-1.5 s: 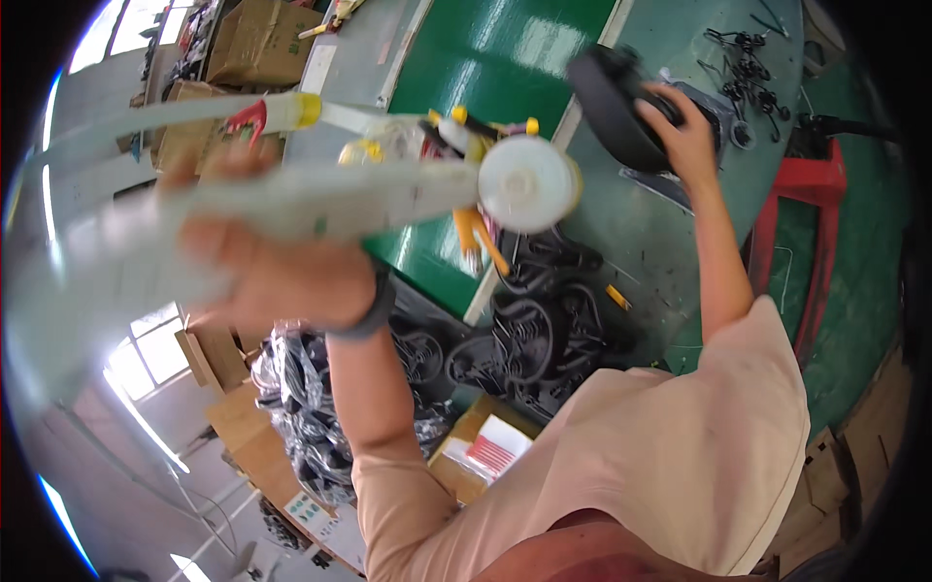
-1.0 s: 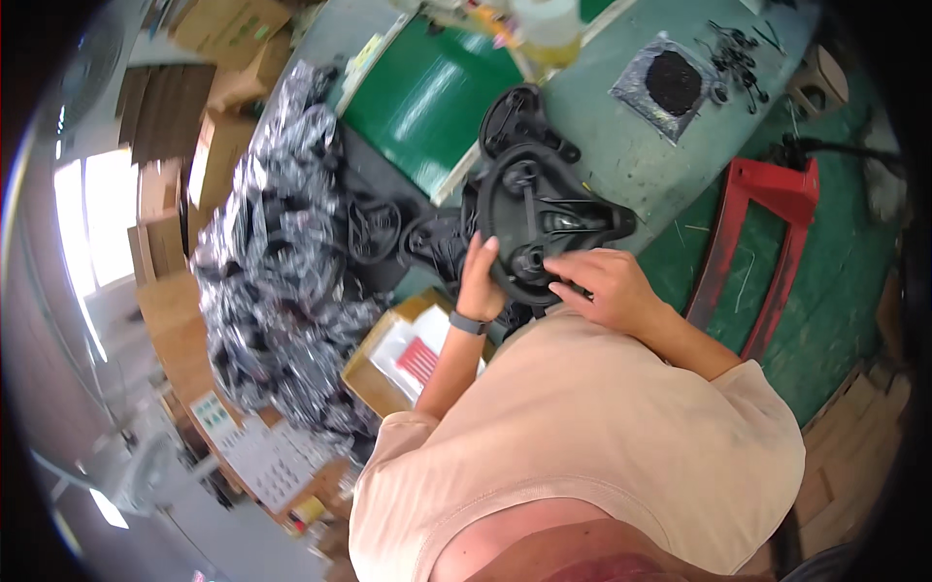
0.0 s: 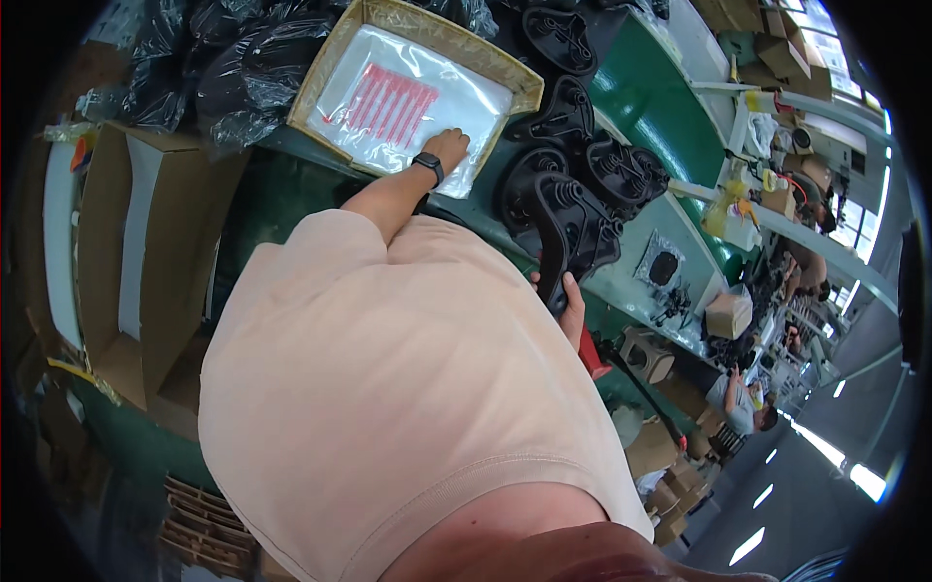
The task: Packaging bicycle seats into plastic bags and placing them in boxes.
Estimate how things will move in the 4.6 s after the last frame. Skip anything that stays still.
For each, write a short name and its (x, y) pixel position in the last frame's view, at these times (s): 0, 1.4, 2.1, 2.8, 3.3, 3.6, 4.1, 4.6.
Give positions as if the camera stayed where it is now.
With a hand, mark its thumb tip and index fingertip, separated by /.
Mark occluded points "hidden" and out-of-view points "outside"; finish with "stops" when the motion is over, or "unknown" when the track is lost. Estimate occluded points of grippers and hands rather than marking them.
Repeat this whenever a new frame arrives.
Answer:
black bicycle seat: (568, 226) (538, 125) (476, 100) (443, 71) (466, 97) (451, 58) hidden outside
clear plastic bag with red print: (400, 109) (402, 102) (360, 25) (377, 49) (406, 94) (450, 56) hidden outside
left hand: (468, 148)/(462, 144) (376, 67)/(382, 81) outside (372, 17)/(381, 12) (454, 31)/(444, 27) (508, 174)/(500, 156) outside outside
right hand: (568, 273)/(544, 255) (525, 197)/(513, 159) (493, 178)/(488, 133) (446, 156)/(475, 91) (460, 175)/(490, 107) (468, 133)/(489, 100) (384, 103)/(373, 45) (495, 231)/(514, 205)

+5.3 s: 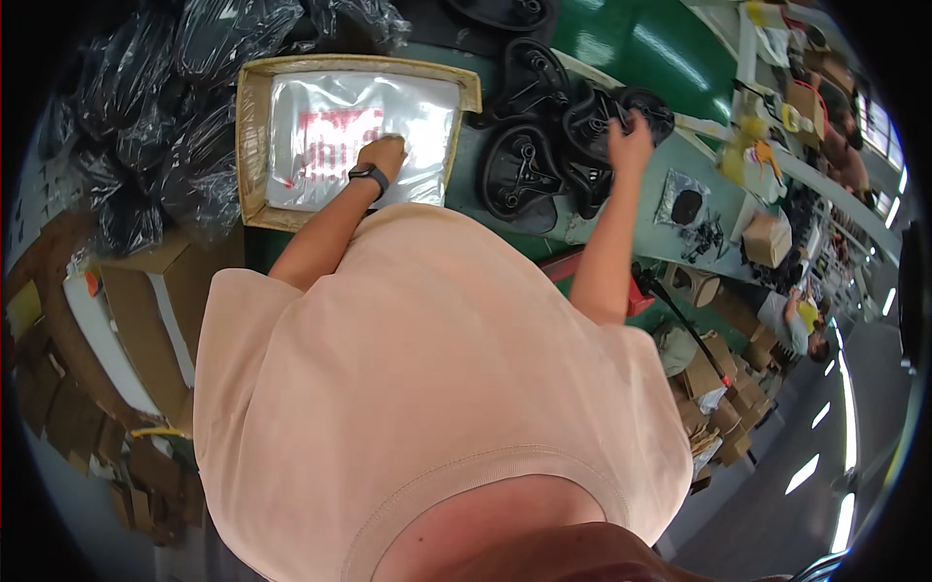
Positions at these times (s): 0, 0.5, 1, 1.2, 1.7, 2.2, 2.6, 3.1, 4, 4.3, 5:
black bicycle seat: (597, 124) (599, 143) (567, 198) (587, 204) (526, 180) (405, 131) (432, 146) (427, 120) (432, 41) hidden hidden
clear plastic bag with red print: (354, 140) (359, 137) (359, 142) (359, 139) (355, 154) (324, 173) (303, 189) (402, 142) (426, 2) hidden hidden
clear plastic bag with red print: hidden hidden hidden hidden hidden hidden hidden hidden (275, 90) (275, 90) (363, 132)
left hand: (410, 151)/(401, 148) (429, 151)/(418, 147) (437, 142)/(430, 139) (427, 136)/(429, 138) (396, 148)/(398, 145) (258, 189)/(264, 180) (326, 122)/(337, 112) (514, 185)/(522, 176) (519, 147)/(542, 121) (337, 119)/(333, 95) (427, 151)/(416, 146)
right hand: (610, 117)/(631, 112) (668, 159)/(655, 145) (521, 218)/(574, 227) (557, 214)/(573, 221) (510, 243)/(495, 213) (450, 184)/(407, 167) (443, 234)/(476, 152) (442, 227)/(454, 166) (465, 116)/(483, 82) unknown

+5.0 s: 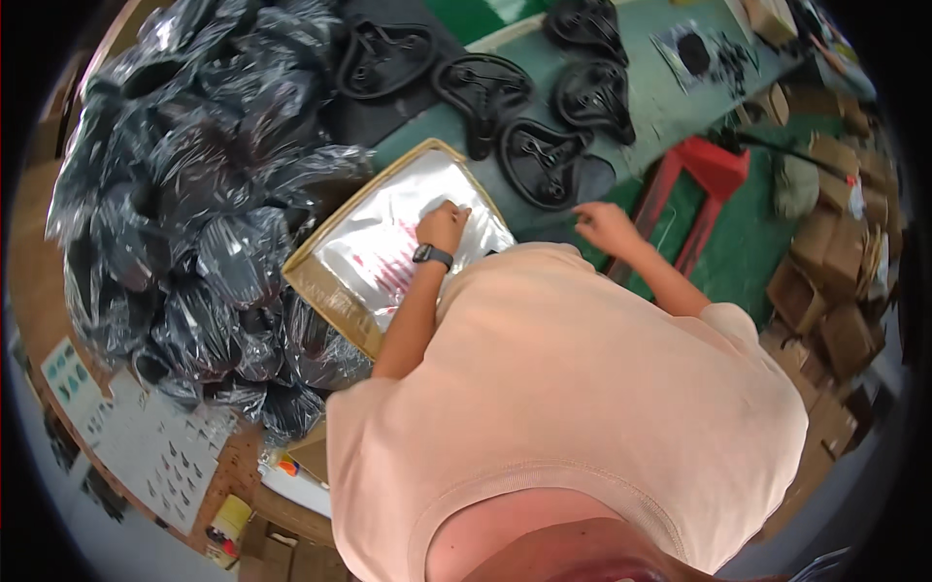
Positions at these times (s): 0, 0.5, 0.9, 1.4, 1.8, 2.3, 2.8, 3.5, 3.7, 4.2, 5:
black bicycle seat: (543, 160) (538, 159) (536, 195) (552, 190) (419, 232) (440, 245) (453, 224) (391, 246) (369, 192) (97, 362) hidden
clear plastic bag with red print: (405, 244) (411, 244) (409, 253) (415, 270) (418, 316) (403, 352) (443, 347) (349, 332) (327, 251) (97, 383) hidden
clear plastic bag with red print: hidden hidden hidden hidden hidden hidden (378, 291) (378, 291) (378, 291) (378, 291) (407, 239)
left hand: (464, 212)/(454, 215) (466, 200)/(457, 199) (455, 202)/(453, 204) (439, 238)/(436, 235) (426, 289)/(432, 282) (370, 305)/(384, 297) (570, 287)/(558, 270) (447, 318)/(438, 320) (404, 322)/(357, 316) (117, 352)/(115, 330) (465, 228)/(458, 227)
right hand: (575, 223)/(572, 207) (572, 123)/(575, 126) (565, 232)/(575, 195) (585, 254)/(567, 230) (469, 250)/(459, 256) (503, 298)/(478, 237) (536, 283)/(519, 243) (469, 291)/(447, 257) (429, 279)/(409, 234) (440, 254)/(403, 237) (609, 126)/(627, 106)

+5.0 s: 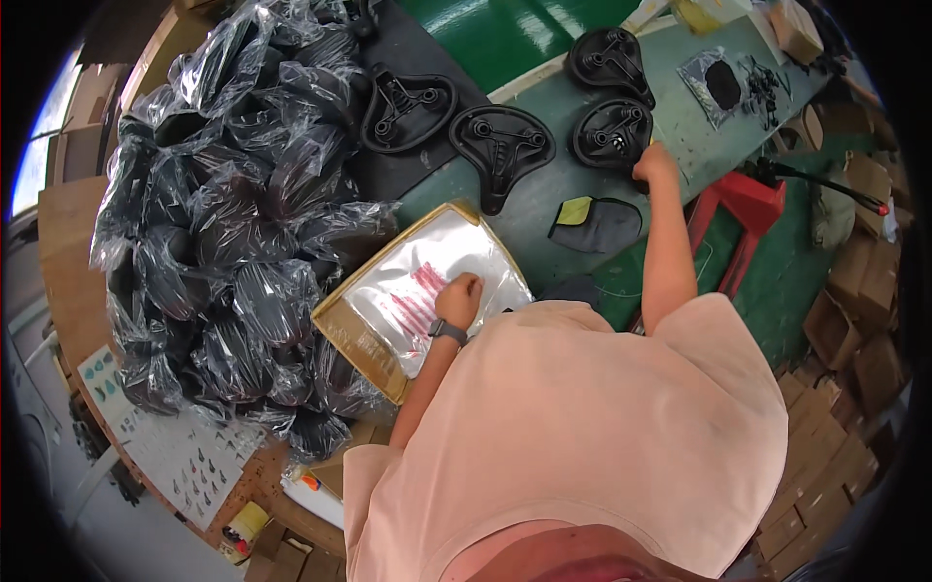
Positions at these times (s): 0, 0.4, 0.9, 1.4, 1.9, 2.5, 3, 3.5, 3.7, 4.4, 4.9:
black bicycle seat: (612, 134) (600, 133) (595, 254) (529, 243) (436, 292) (419, 325) (441, 275) (395, 254) (229, 207) hidden hidden
black bicycle seat: (501, 148) (501, 148) (501, 148) (501, 148) (501, 148) (501, 148) (501, 148) (501, 148) (501, 148) (496, 138) (528, 139)
clear plastic bag with red print: (430, 291) (425, 297) (434, 293) (431, 304) (421, 325) (399, 418) (394, 406) (388, 259) (211, 217) hidden hidden
clear plastic bag with red print: hidden hidden hidden hidden hidden (407, 333) (407, 333) (407, 333) (407, 333) (425, 299) (429, 293)
left hand: (483, 282)/(478, 281) (484, 254)/(477, 257) (489, 246)/(487, 250) (453, 282)/(459, 279) (374, 375)/(375, 369) (466, 360)/(462, 350) (468, 363)/(452, 362) (492, 421)/(484, 428) (451, 366)/(433, 354) (490, 267)/(482, 266) (501, 253)/(490, 253)
right hand: (631, 168)/(649, 144) (621, 167)/(634, 158) (600, 289)/(618, 263) (548, 300)/(544, 274) (482, 312)/(459, 311) (506, 356)/(472, 316) (509, 327)/(491, 302) (463, 289)/(442, 238) (292, 237)/(262, 184) (475, 188)/(461, 183) (532, 159)/(531, 131)

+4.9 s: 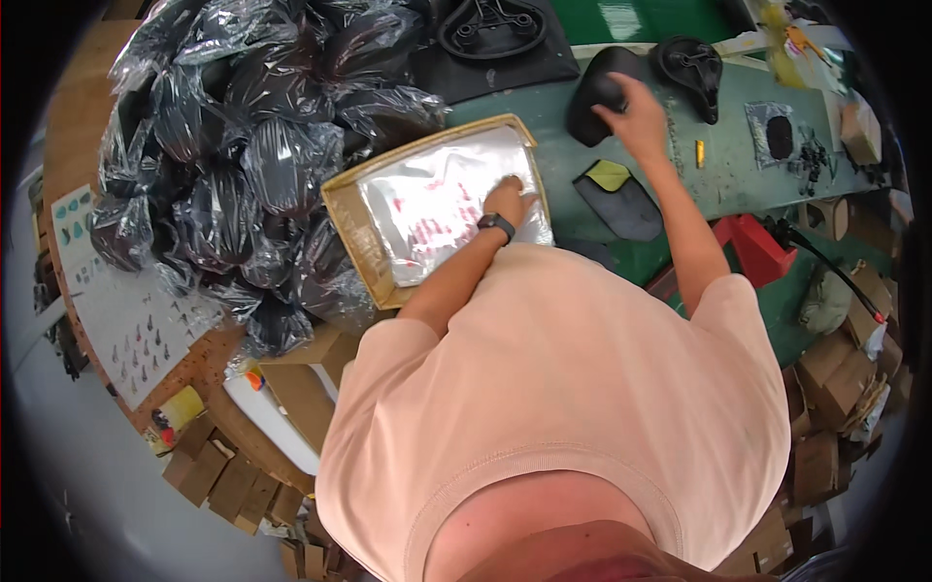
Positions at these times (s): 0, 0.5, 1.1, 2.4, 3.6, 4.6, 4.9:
black bicycle seat: (604, 95) (601, 216) (571, 210) (487, 250) (131, 24) hidden hidden
clear plastic bag with red print: (444, 208) (451, 205) (445, 225) (471, 303) outside hidden hidden
left hand: (530, 193)/(519, 189) (501, 187)/(506, 189) (476, 225)/(479, 220) (561, 325)/(566, 321) (426, 256)/(422, 242) (623, 175)/(621, 153) (561, 59)/(544, 48)
right hand: (604, 112)/(614, 87) (604, 255)/(640, 220) (575, 256)/(565, 223) (542, 275)/(535, 235) (228, 9)/outside (693, 103)/(718, 83) (685, 90)/(690, 78)

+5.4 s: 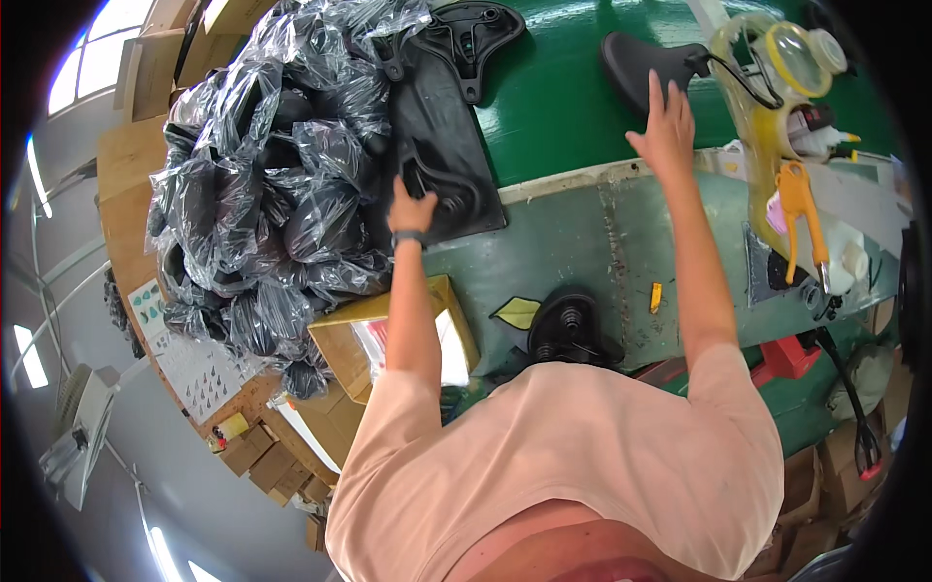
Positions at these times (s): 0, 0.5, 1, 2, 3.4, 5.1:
black bicycle seat: (440, 192) (499, 298) stops
black bicycle seat: (469, 41) (469, 41) (530, 95) (554, 317) hidden hidden
black bicycle seat: (648, 70) (610, 167) (629, 265) (646, 279) stops
black bicycle seat: hidden hidden hidden (822, 39) (822, 39) (763, 334)
left hand: (433, 194)/(398, 176) (483, 121)/(439, 105) (512, 129)/(500, 119) (620, 402)/(621, 379) unknown
right hand: (637, 124)/(651, 73) (627, 227)/(614, 174) (623, 298)/(625, 277) (675, 401)/(681, 382) unknown

